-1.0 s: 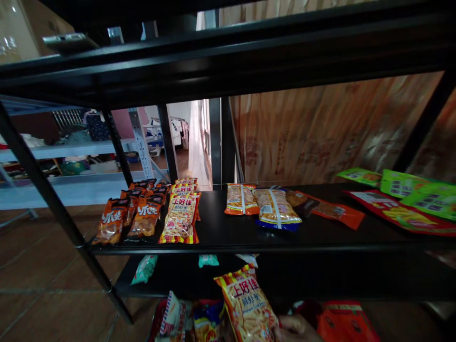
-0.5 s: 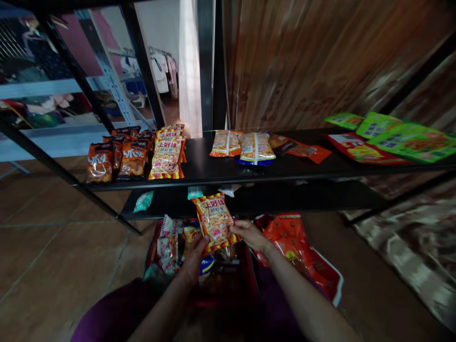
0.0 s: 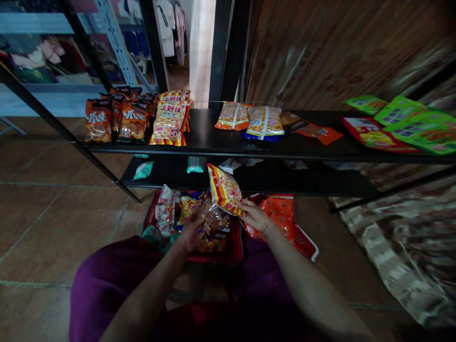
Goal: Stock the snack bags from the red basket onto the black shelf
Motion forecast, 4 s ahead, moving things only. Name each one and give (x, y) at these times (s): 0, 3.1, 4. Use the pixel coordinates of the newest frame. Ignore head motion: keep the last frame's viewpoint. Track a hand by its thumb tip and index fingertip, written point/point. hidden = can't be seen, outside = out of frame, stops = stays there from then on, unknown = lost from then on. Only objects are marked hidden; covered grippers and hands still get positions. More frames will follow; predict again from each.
yellow striped shrimp snack bag: (226, 190) (220, 190) (220, 209)
left hand: (202, 214)/(201, 212) (227, 261)/(216, 237) (205, 225)/(203, 222)
right hand: (238, 205)/(236, 203) (233, 200)/(232, 202) (231, 216)/(236, 222)

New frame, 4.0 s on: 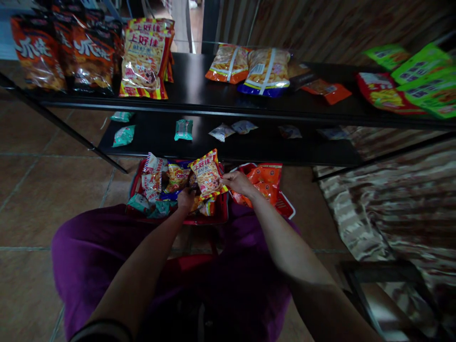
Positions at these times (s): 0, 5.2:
yellow striped shrimp snack bag: (207, 175) (186, 167)
left hand: (193, 191)/(191, 189) (173, 157)/(175, 157)
right hand: (219, 181)/(223, 187) (200, 172)/(203, 179)

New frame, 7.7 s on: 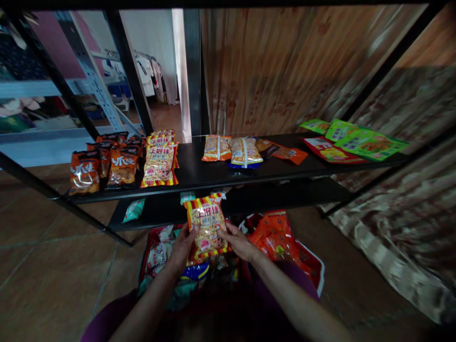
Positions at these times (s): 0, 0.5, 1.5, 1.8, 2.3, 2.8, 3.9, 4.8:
yellow striped shrimp snack bag: (207, 227) (213, 218) (207, 231) (205, 233) (206, 238) (201, 246) (194, 250) (209, 241)
left hand: (199, 227)/(199, 220) (199, 246)/(196, 238) (202, 268)/(190, 251) (203, 275)/(191, 254) (200, 269)/(197, 249) (199, 270)/(194, 251) (190, 251)/(190, 240) (201, 259)/(199, 241)
right hand: (219, 231)/(214, 223) (223, 225)/(220, 218) (222, 235)/(220, 233) (222, 238)/(219, 233) (225, 252)/(219, 238) (222, 258)/(216, 242) (219, 247)/(217, 227) (220, 208)/(221, 207)

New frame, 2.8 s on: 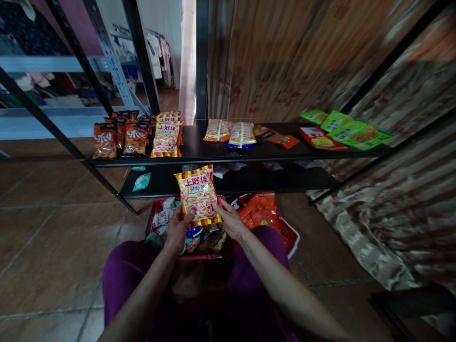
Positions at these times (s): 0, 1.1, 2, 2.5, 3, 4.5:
yellow striped shrimp snack bag: (198, 196) (193, 201) (204, 197) (201, 190) (199, 186) (211, 164)
left hand: (195, 208)/(192, 202) (189, 199)/(190, 195) (197, 207)/(197, 199) (194, 201)/(192, 192) (191, 193)/(192, 188) (200, 172)/(197, 168)
right hand: (213, 202)/(209, 196) (211, 197)/(211, 185) (215, 174)/(216, 174) (216, 169)/(213, 170) (213, 188)/(210, 184) (222, 172)/(217, 171)

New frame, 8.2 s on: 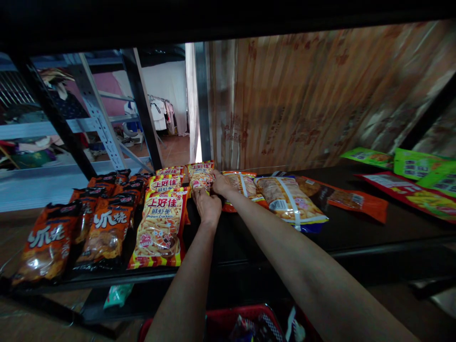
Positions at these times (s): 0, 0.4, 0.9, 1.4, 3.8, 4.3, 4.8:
yellow striped shrimp snack bag: (160, 228) (160, 228) (160, 228) (160, 228) (159, 221) (157, 215) (156, 213)
yellow striped shrimp snack bag: (165, 183) (165, 183) (165, 183) (165, 183) hidden hidden (155, 177)
left hand: (211, 196)/(208, 188) (211, 197)/(208, 187) (210, 198)/(206, 190) (211, 199)/(208, 190) (155, 234)/(139, 222) (149, 227)/(139, 212) (146, 226)/(140, 211)

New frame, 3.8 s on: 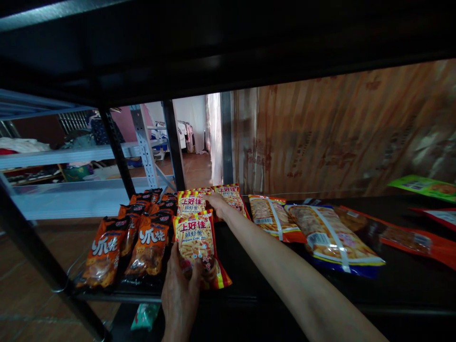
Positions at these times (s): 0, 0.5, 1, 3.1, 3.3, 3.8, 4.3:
yellow striped shrimp snack bag: (231, 200) (231, 200) (231, 200) (235, 194) (214, 215) (189, 249) (187, 250)
yellow striped shrimp snack bag: (196, 244) (195, 238) (194, 235) (186, 246) (186, 246) hidden hidden
yellow striped shrimp snack bag: hidden hidden (193, 201) (181, 217) (181, 217) hidden hidden
left hand: (192, 257)/(176, 242) (186, 249)/(175, 233) (184, 247)/(176, 231) (183, 280)/(176, 259) (176, 288)/(175, 267) (183, 271)/(168, 250) (187, 264)/(169, 244)

